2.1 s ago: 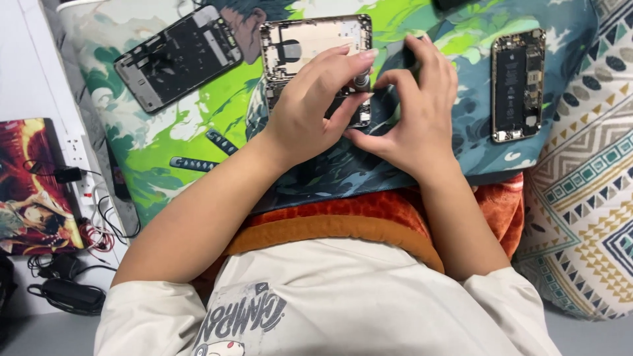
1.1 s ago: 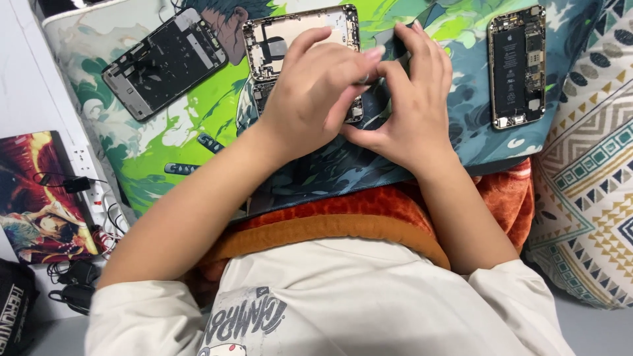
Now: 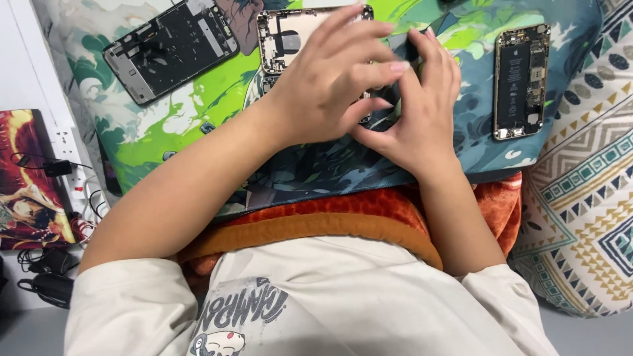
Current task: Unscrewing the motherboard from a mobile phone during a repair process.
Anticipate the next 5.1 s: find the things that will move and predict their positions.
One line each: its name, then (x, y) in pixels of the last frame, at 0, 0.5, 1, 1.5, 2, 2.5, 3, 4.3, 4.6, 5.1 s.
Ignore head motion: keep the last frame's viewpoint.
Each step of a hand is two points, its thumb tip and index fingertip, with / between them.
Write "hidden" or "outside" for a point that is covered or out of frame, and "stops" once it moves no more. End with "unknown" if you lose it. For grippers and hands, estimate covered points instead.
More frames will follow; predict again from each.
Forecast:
small grey precision screwdriver: hidden hidden (381, 80) (342, 42) outside (310, 14) (321, 18) (339, 43) (351, 63) (364, 87)
left hand: (388, 92)/(397, 73) (385, 79)/(401, 70) (398, 82)/(403, 60) (376, 75)/(406, 67) (305, 18)/outside (318, 31)/outside (324, 37)/outside (345, 62)/(332, 8) (348, 71)/(356, 43) (368, 93)/(390, 91)
right hand: (357, 115)/(385, 58) (350, 115)/(388, 55) (348, 117)/(388, 60) (355, 115)/(389, 58) (344, 121)/(382, 85) (343, 122)/(381, 84) (341, 122)/(379, 86) (353, 73)/(356, 77) (355, 70)/(358, 74) (362, 71)/(364, 78)

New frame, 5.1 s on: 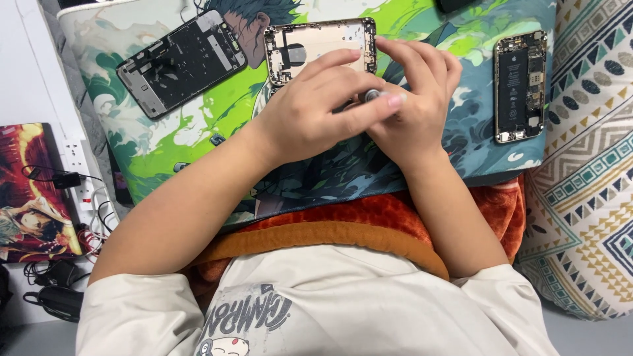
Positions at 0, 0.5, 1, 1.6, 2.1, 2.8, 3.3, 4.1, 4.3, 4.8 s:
small grey precision screwdriver: (369, 97) (372, 91) (376, 85) (380, 85) (380, 83) (382, 93) hidden hidden hidden hidden
left hand: (373, 102)/(395, 100) (357, 93)/(387, 86) (376, 96)/(385, 62) (376, 98)/(392, 63) (378, 97)/(394, 59) (373, 100)/(398, 74) (385, 107)/(405, 90) (388, 104)/(408, 95) (396, 99)/(414, 90) (399, 97)/(409, 87)
right hand: (366, 82)/(368, 88) (359, 98)/(372, 83) (358, 132)/(389, 92) (360, 130)/(390, 93) (360, 129)/(390, 92) (366, 123)/(392, 83) (367, 120)/(393, 88) (374, 121)/(390, 83) (367, 124)/(392, 86) (369, 117)/(393, 82)

